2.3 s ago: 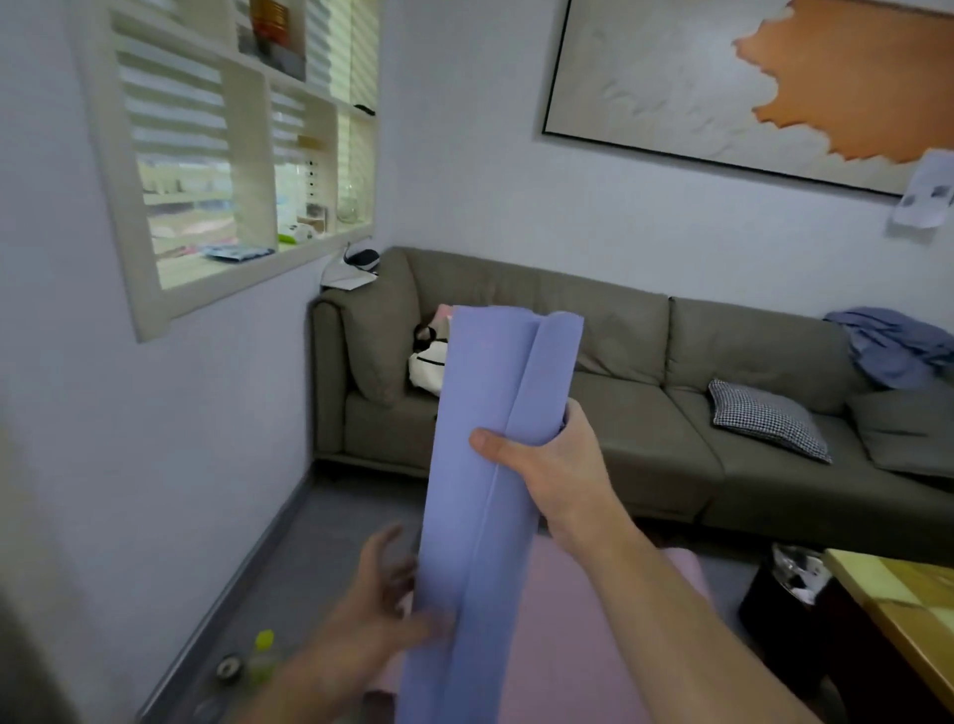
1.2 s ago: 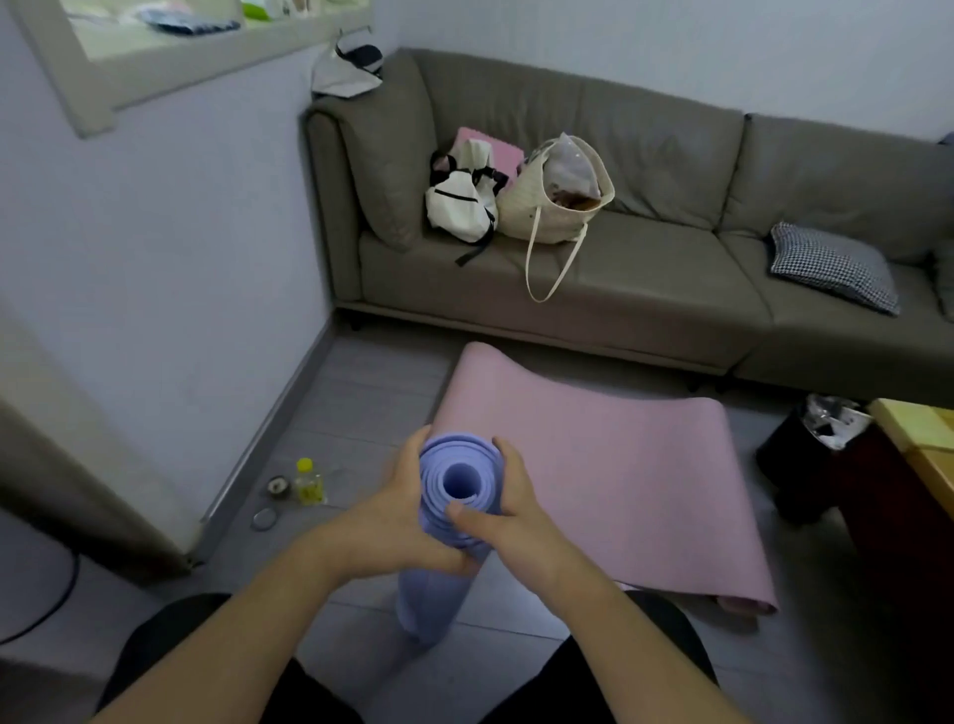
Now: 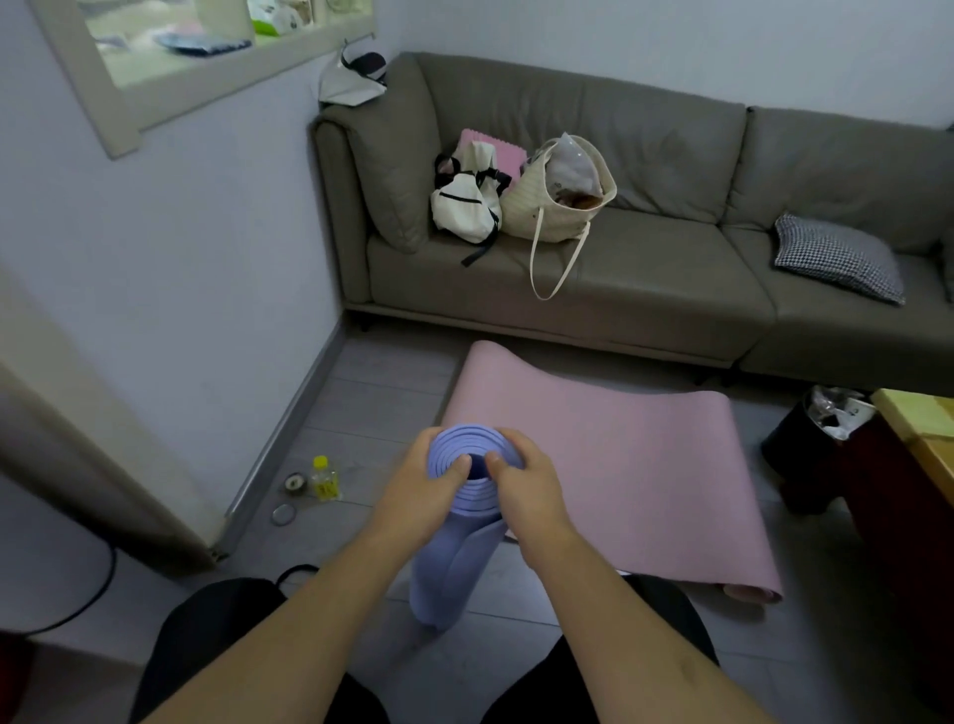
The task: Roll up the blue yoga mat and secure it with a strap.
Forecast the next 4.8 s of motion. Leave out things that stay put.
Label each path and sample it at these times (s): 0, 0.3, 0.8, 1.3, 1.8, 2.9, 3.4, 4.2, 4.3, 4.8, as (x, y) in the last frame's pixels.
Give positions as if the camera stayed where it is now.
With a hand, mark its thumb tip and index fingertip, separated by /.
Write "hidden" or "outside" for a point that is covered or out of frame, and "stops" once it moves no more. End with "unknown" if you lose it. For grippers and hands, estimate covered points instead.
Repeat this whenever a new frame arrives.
blue yoga mat: (459, 522) (456, 540) (454, 533) (451, 526) (450, 489) (433, 510) (433, 470) (460, 482) (468, 465) (473, 470)
black elastic strap: (295, 572) (295, 572) (295, 572) (295, 572) (295, 572) (314, 550) (337, 463) (431, 473) (440, 461) (458, 441)
left hand: (467, 456)/(457, 439) (466, 473)/(428, 470) (486, 504)/(451, 479) (462, 554)/(452, 447) (435, 528)/(421, 440) (345, 570)/(349, 571) (336, 452)/(343, 452) (456, 521)/(448, 438) (462, 506)/(455, 425) (461, 509)/(469, 400)
right hand: (488, 453)/(479, 434) (486, 461)/(503, 466) (463, 501)/(490, 459) (465, 551)/(492, 439) (417, 523)/(415, 465) (357, 553)/(364, 538) (431, 528)/(448, 487) (445, 490)/(471, 457) (450, 477)/(476, 449) (451, 492)/(473, 454)

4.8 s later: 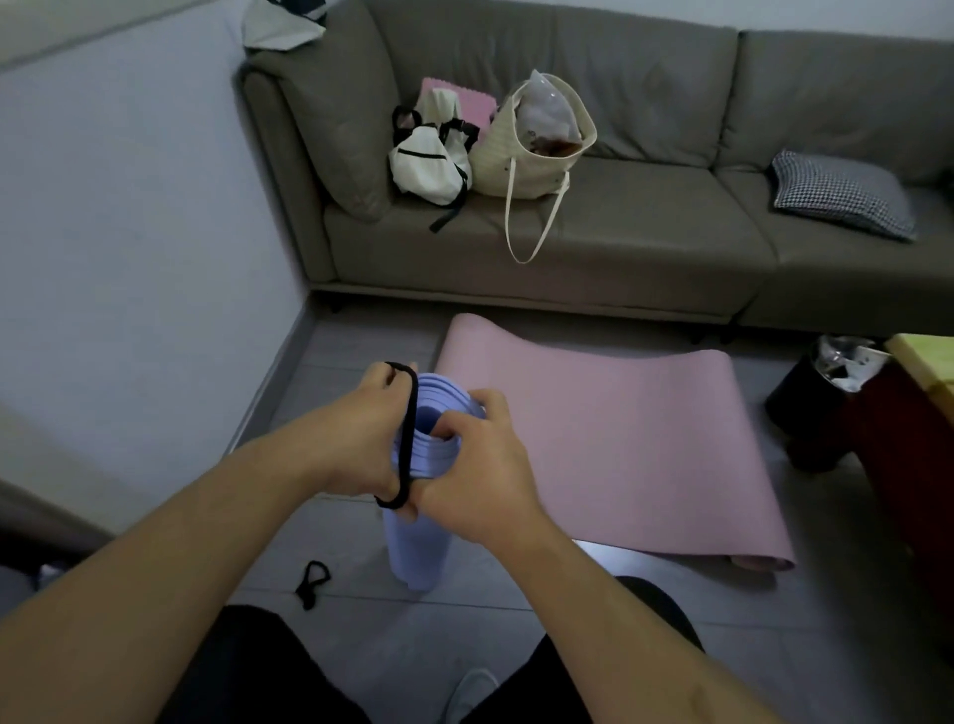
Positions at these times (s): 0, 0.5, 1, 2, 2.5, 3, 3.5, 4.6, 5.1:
blue yoga mat: (426, 470) (415, 514) (408, 486) (405, 485) (426, 500) (393, 498) (387, 488) (385, 655) (437, 580)
black elastic strap: (405, 437) (408, 439) (424, 466) (416, 501) (424, 523) (407, 551) (405, 522) (400, 585) hidden
left hand: (412, 520)/(420, 385) (428, 516)/(425, 390) (403, 516)/(410, 398) (414, 495)/(414, 384) (397, 452)/(403, 466) (359, 509)/(362, 524) (435, 532)/(375, 428) (446, 398)/(300, 13) unknown
right hand: (399, 501)/(425, 452) (419, 463)/(413, 451) (448, 429)/(464, 430) (477, 430)/(477, 413) (418, 480)/(453, 394) (387, 504)/(421, 409) (349, 456)/(410, 384) (560, 448)/(564, 487) (369, 441)/(568, 100)

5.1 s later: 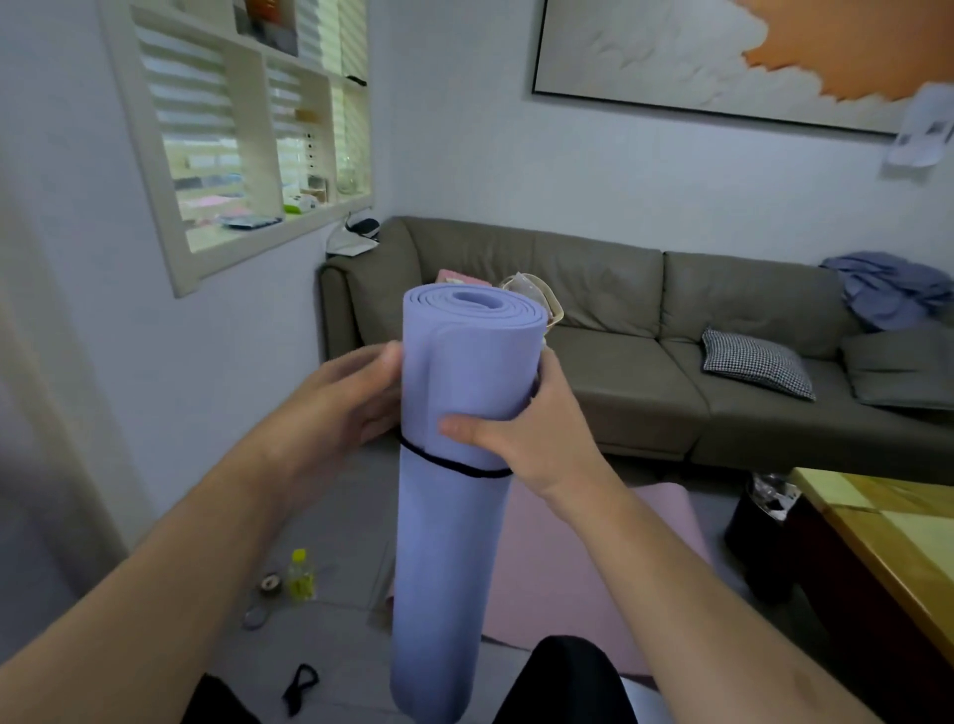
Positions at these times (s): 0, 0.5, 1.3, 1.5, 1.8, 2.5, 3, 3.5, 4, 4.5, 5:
blue yoga mat: (455, 485) (454, 489) (440, 460) (429, 437) (438, 449) (439, 466) (471, 474) (465, 473) (480, 464) (449, 427) (436, 393)
black elastic strap: (453, 466) (455, 471) (458, 424) (439, 395) (445, 399) (458, 424) (476, 436) (468, 460) (479, 484) (446, 457) (438, 445)
left hand: (416, 350)/(434, 357) (403, 433)/(393, 458) (481, 509)/(393, 395) (466, 481)/(400, 395) (477, 481)/(425, 403) (477, 501)/(409, 404) (465, 441)/(422, 418) (415, 420)/(419, 443) (460, 519)/(419, 474) (478, 489)/(433, 427) (467, 457)/(431, 400)
right hand: (442, 427)/(501, 341) (444, 435)/(498, 350) (481, 354)/(523, 325) (529, 368)/(514, 377) (510, 378)/(510, 412) (527, 403)/(526, 393) (471, 377)/(515, 354) (450, 399)/(508, 353) (478, 365)/(544, 349) (506, 384)/(503, 413) (520, 512)/(510, 515)

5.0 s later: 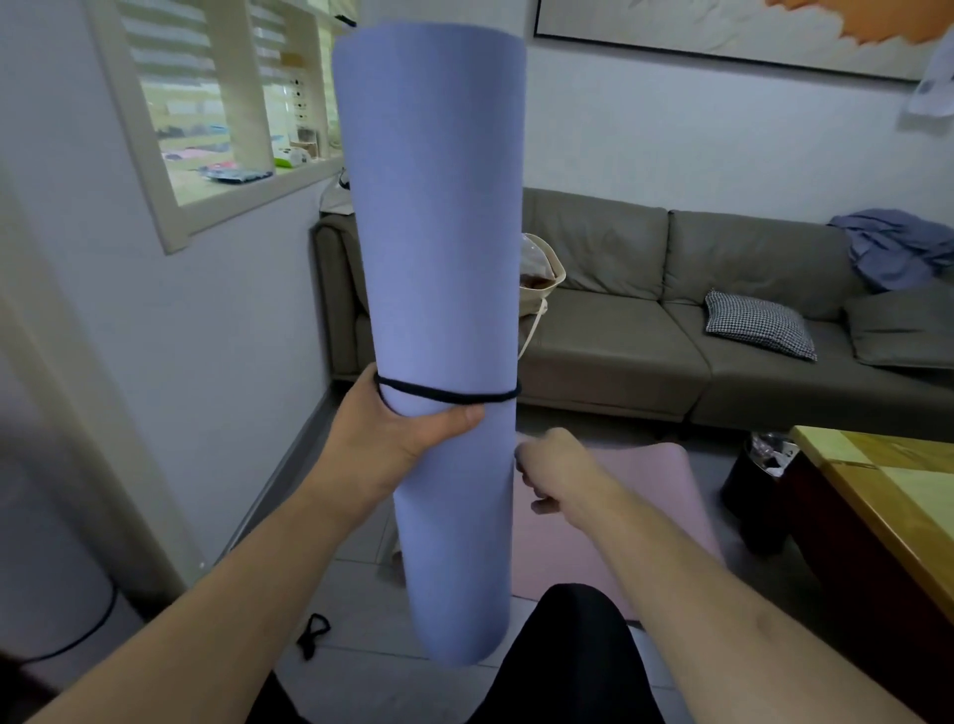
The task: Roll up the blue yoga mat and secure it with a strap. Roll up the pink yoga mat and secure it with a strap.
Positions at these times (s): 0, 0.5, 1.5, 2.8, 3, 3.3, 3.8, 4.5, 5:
blue yoga mat: (444, 343) (472, 388) (427, 409) outside outside outside outside outside outside
black elastic strap: (447, 397) (472, 409) (457, 466) outside outside outside outside (27, 667) (120, 605)
left hand: (479, 408)/(439, 352) (469, 415)/(465, 391) (442, 451)/(417, 354) outside outside outside outside (141, 462)/(123, 434) (369, 437)/(366, 420)
right hand: (529, 466)/(518, 469) (463, 310)/(520, 253) (437, 401)/(470, 305) outside outside outside outside (276, 456)/(249, 439) (405, 472)/(387, 456)

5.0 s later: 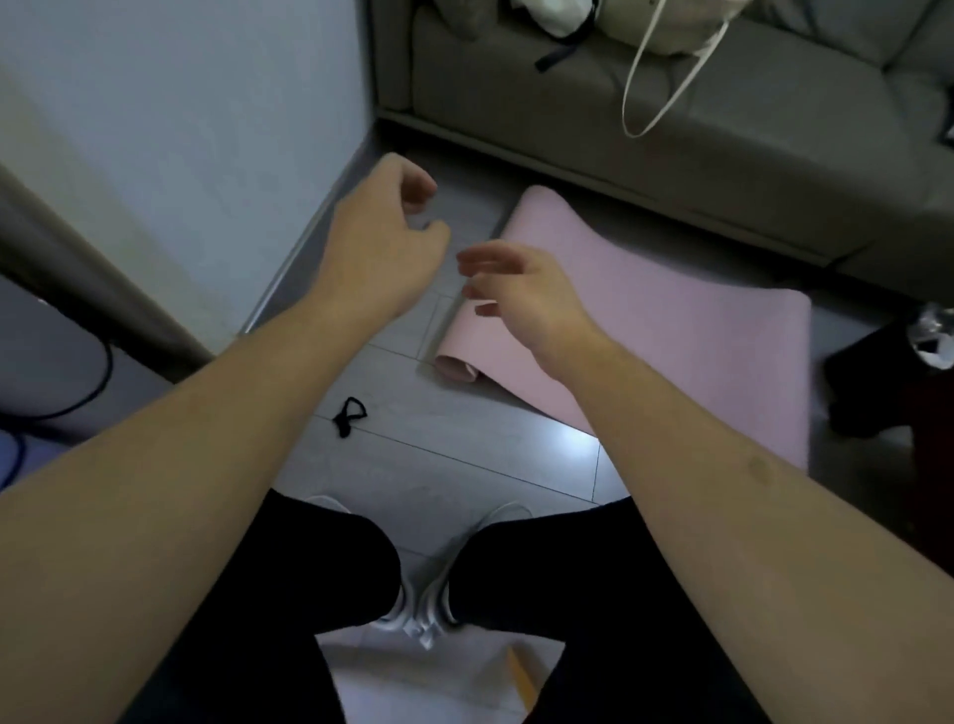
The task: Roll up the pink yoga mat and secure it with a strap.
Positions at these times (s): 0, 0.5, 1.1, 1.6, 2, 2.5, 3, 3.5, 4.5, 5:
pink yoga mat: (663, 336) (588, 315) (610, 303) (695, 229) outside hidden (836, 570) (888, 507) (803, 488) (630, 539)
left hand: (435, 224)/(433, 191) (438, 233)/(443, 221) (446, 271)/(452, 267) (649, 161)/(646, 210) outside outside (248, 362)/(417, 321) (384, 335)/(559, 305) (350, 450)/(474, 384) (483, 696)/(444, 552)
right hand: (484, 292)/(459, 261) (445, 354)/(460, 334) (514, 325)/(521, 314) (692, 318)/(690, 261) (651, 232)/(660, 191) unknown

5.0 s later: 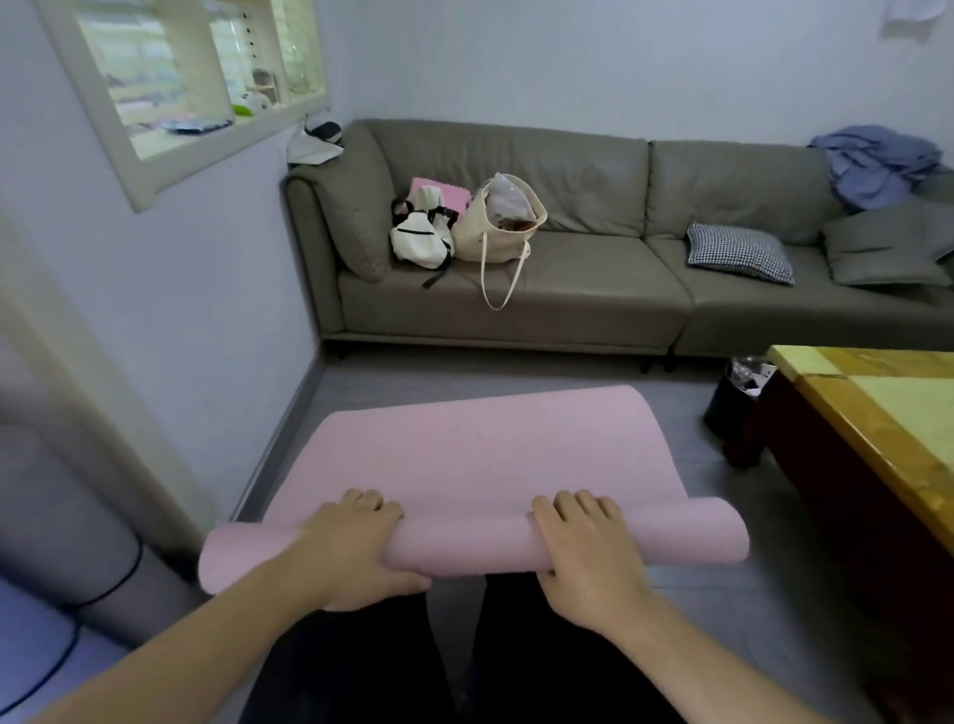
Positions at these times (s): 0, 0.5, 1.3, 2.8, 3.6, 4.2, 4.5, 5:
pink yoga mat: (477, 478) (464, 533) (479, 556) (475, 564) (469, 564) (473, 565) (475, 564) (477, 552)
left hand: (429, 588)/(399, 536) (385, 586)/(367, 546) (454, 633)/(408, 607) (426, 629)/(393, 661) (432, 608)/(416, 610) (442, 666)/(434, 627) (435, 646)/(433, 617) (435, 595)/(412, 574)
right hand: (559, 580)/(547, 529) (517, 609)/(545, 573) (529, 643)/(565, 605) (534, 636)/(561, 638) (532, 612)/(552, 607) (544, 603)/(550, 608) (535, 658)/(535, 607) (539, 590)/(536, 569)

